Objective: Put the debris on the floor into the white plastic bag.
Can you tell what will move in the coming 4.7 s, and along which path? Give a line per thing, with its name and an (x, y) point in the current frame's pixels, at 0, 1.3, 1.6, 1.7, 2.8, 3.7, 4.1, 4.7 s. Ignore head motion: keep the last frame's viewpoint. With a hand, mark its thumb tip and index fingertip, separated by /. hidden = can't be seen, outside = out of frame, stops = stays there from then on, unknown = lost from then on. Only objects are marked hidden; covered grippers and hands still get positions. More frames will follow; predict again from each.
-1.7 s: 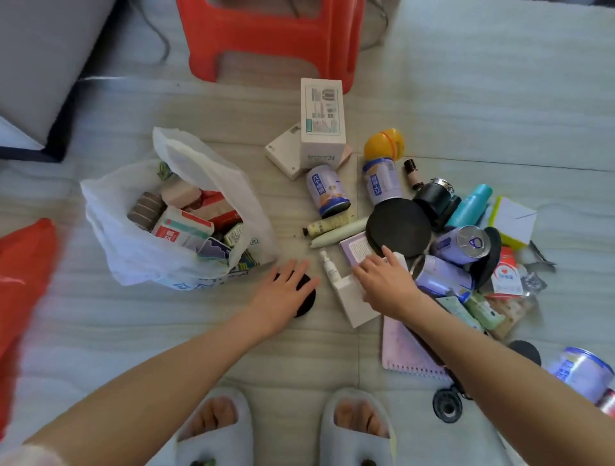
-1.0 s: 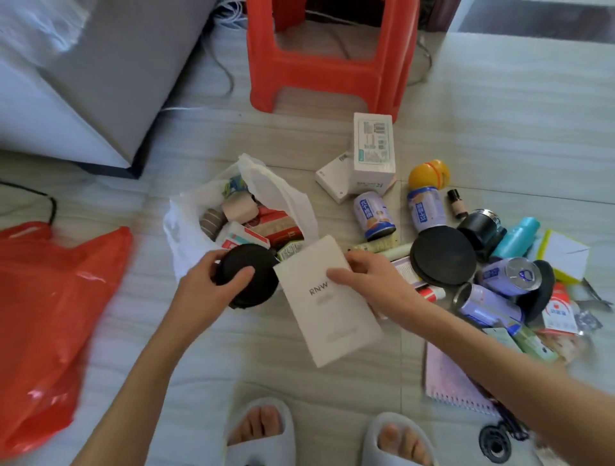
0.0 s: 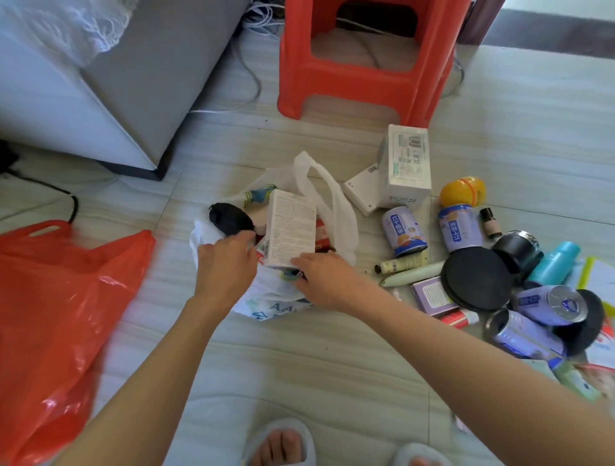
flat white ENW box: (290, 229) (335, 239) stops
small white spray bottle: hidden (403, 317) (351, 295) (304, 287) hidden hidden hidden hidden
red tube with white cap: (458, 319) (442, 327) (391, 315) (363, 313) (280, 241) stops
long pale green tube: (413, 275) (413, 275) (413, 275) (413, 275) (413, 275) (416, 275) (400, 294) (388, 310)
yellowish cream tube with black cap: (402, 263) (402, 263) (402, 263) (402, 263) (402, 263) (401, 266) (378, 280) (379, 280)
small purple box: (433, 296) (433, 296) (433, 296) (433, 296) (433, 296) (422, 301) (416, 326) (468, 277)
stack of round black-backed coasters: (476, 279) (476, 279) (476, 279) (476, 279) (476, 279) (475, 279) (465, 295) (445, 285)
left hand: (248, 242)/(251, 233) (392, 322)/(396, 308) (352, 304)/(354, 282) (305, 298)/(305, 272) (285, 261)/(293, 247) (383, 289)/(386, 277) (374, 328)/(369, 306) (391, 306)/(385, 297)
right hand: (299, 275)/(295, 268) (439, 332)/(447, 326) (383, 303)/(378, 311) (354, 301)/(349, 309) (329, 262)/(321, 262) (445, 343)/(439, 297) (433, 336)/(417, 294) (439, 287)/(474, 257)

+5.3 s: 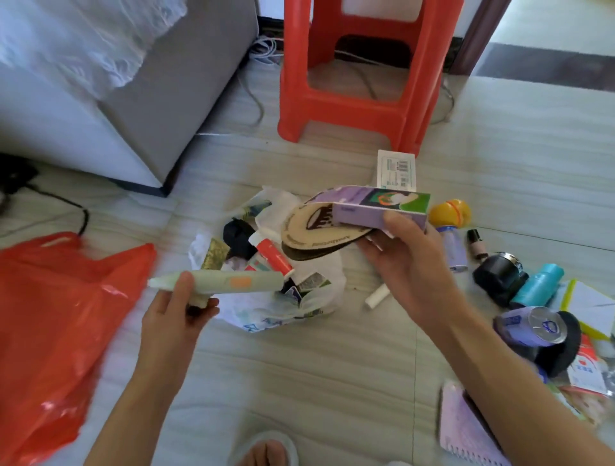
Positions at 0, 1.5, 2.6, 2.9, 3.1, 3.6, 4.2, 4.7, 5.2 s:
white plastic bag: (269, 261) (273, 266) (278, 272) (273, 267) stops
small white spray bottle: (378, 296) (378, 296) (378, 296) (378, 296) (378, 296) (389, 305) (302, 295) (291, 297) hidden
long pale green tube: (219, 282) hidden (293, 302) stops
yellowish cream tube with black cap: (211, 261) (248, 257) stops
small purple box: (381, 208) (265, 264) (259, 273) stops
stack of round black-backed coasters: (327, 225) (292, 230) (317, 249) stops
small blue and orange patterned packet: hidden (460, 325) (460, 325) (460, 325) (461, 325) (431, 306) (354, 326) (324, 302) (324, 302)
left hand: (184, 274)/(198, 278) (217, 286)/(227, 284) (265, 304)/(269, 302) (387, 346)/(392, 339) (381, 331)/(405, 307) (382, 318)/(378, 305) (280, 288)/(289, 291) (287, 298)/(286, 286) (368, 348)/(369, 335)
right hand: (378, 211)/(369, 191) (278, 270)/(266, 242) (411, 252)/(406, 250) (482, 340)/(495, 328) (452, 339)/(480, 313) (427, 316)/(443, 297) (354, 324)/(341, 322) (346, 320)/(337, 322) (423, 354)/(416, 349)

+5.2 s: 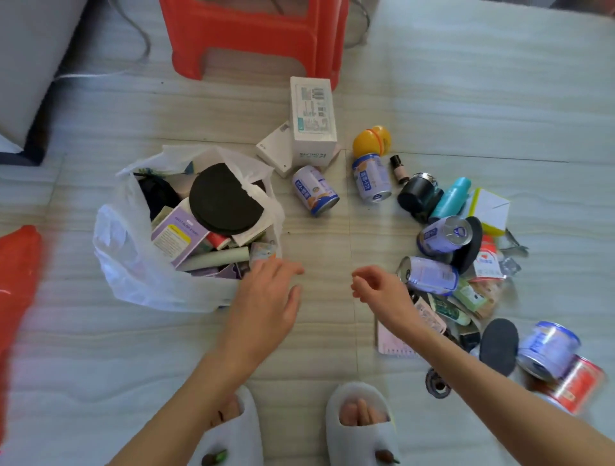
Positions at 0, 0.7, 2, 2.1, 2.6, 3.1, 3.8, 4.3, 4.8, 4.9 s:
white plastic bag: (189, 229) (189, 229) (189, 229) (189, 229) (208, 235) (214, 236) (202, 235) (207, 238) (190, 239) (190, 242)
pink spiral notebook: (399, 334) (402, 331) (200, 293) (175, 274) (232, 228) (188, 263) stops
dark brown bottle with label: (430, 317) (423, 318) (283, 288) (260, 275) (270, 231) (249, 231) (195, 288) stops
green and cream hand cream tube: (450, 311) hidden hidden hidden hidden hidden (202, 273) (225, 278) stops
left hand: (297, 284)/(299, 273) (391, 334)/(382, 284) (174, 273)/(165, 267) (137, 263)/(126, 256) (195, 241)/(181, 245) (184, 331)/(199, 310) (172, 296)/(179, 295) (179, 299)/(188, 300) (178, 296)/(186, 298) (178, 307)/(185, 311)
right hand: (355, 279)/(348, 276) (419, 339)/(440, 301) (267, 304)/(274, 297) (242, 286)/(253, 291) (265, 212)/(261, 229) (246, 225)/(252, 232) (194, 268)/(187, 261) (291, 223)/(307, 222) (245, 175)/(253, 200) (253, 186)/(263, 213)

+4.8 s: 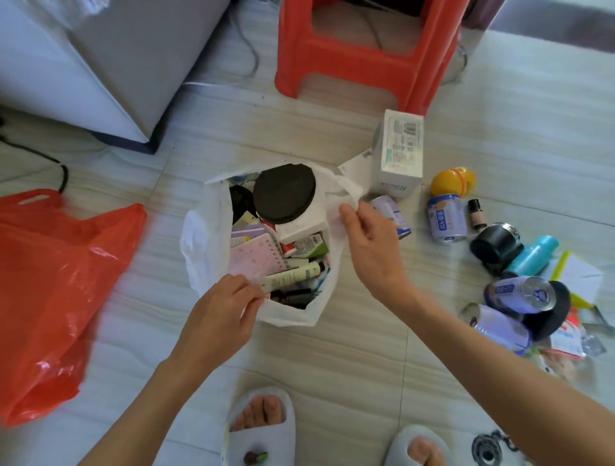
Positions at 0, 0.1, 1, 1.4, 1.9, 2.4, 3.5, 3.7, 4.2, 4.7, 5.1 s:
white plastic bag: (269, 245) (268, 247) (281, 253) stops
lavender drink can: (497, 328) (497, 328) (497, 328) (497, 328) (497, 328) (490, 335) (277, 259) (272, 270) (268, 282) (267, 273) (267, 273)
round black-backed coaster with a face: (569, 428) (569, 428) (569, 428) (562, 438) (541, 415) (559, 400) (336, 243) (315, 277) stops
left hand: (260, 298)/(263, 301) (257, 308)/(259, 312) (461, 335)/(487, 310) (558, 437)/(567, 412) (473, 353)/(506, 317) (487, 356)/(475, 319) (280, 260)/(267, 229) (278, 262)/(266, 232) (274, 261)/(263, 241) (398, 286)/(424, 262) (388, 253)/(416, 225)
right hand: (346, 202)/(352, 228) (350, 213)/(355, 240) (564, 390)/(567, 353) outside (536, 429)/(578, 418) (604, 437)/(588, 417) (334, 240)/(338, 248) (308, 261)/(314, 242) (301, 298)/(298, 272) (482, 301)/(480, 264) (517, 304)/(531, 274)

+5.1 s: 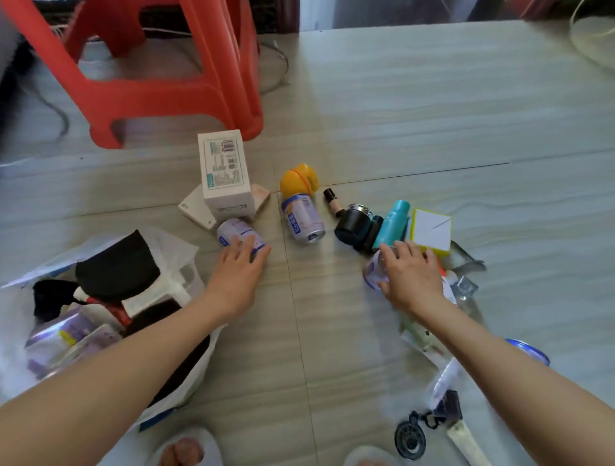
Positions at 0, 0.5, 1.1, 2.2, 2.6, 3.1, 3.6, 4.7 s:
white plastic bag: (106, 322) (106, 322) (106, 322) (106, 322) (106, 322) (106, 322) (127, 337) (136, 334)
lavender drink can: (240, 237) (257, 249) (281, 272) (1, 341) outside outside stops
lavender drink can: (379, 270) (369, 271) (350, 286) (126, 311) (138, 297) (143, 299) (218, 305) (129, 328)
left hand: (243, 281)/(264, 240) (268, 265)/(272, 239) (289, 285)/(265, 258) (34, 290)/(17, 309) (56, 303)/(15, 282) outside outside outside
right hand: (380, 281)/(384, 247) (361, 272)/(367, 243) (356, 313)/(361, 275) (92, 304)/(125, 258) (136, 297)/(156, 255) (151, 298)/(163, 257) (232, 304)/(240, 306) (128, 347)/(158, 318)

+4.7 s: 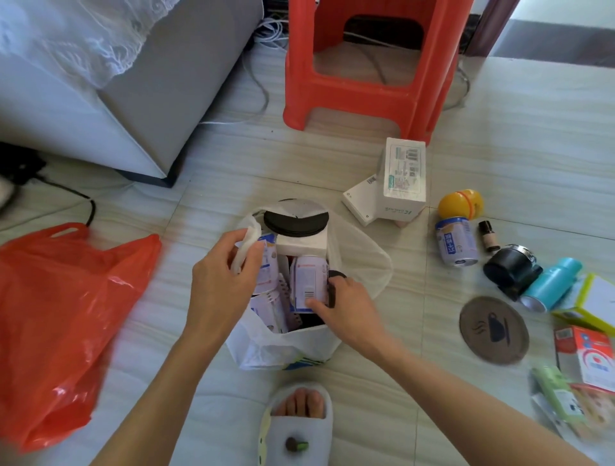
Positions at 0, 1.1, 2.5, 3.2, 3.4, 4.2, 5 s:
white plastic bag: (303, 288) (287, 284) (301, 247) (255, 234) stops
brown coaster with coffee cup print: (494, 330) (494, 330) (494, 330) (494, 330) (494, 330) (474, 342) (405, 282)
red and white carton: (585, 358) (585, 358) (585, 358) (585, 358) (585, 358) (559, 358) (480, 324)
left hand: (258, 241)/(256, 230) (323, 286)/(316, 259) (187, 179)/(175, 153) (462, 360)/(515, 344) (492, 346)/(528, 331) (469, 343)/(473, 294) (451, 243)/(441, 249)
right hand: (309, 297)/(325, 282) (370, 248)/(367, 263) (423, 171)/(418, 176) (589, 366)/(607, 334) (580, 395)/(591, 380) (551, 374)/(578, 361) (486, 312)/(472, 314)

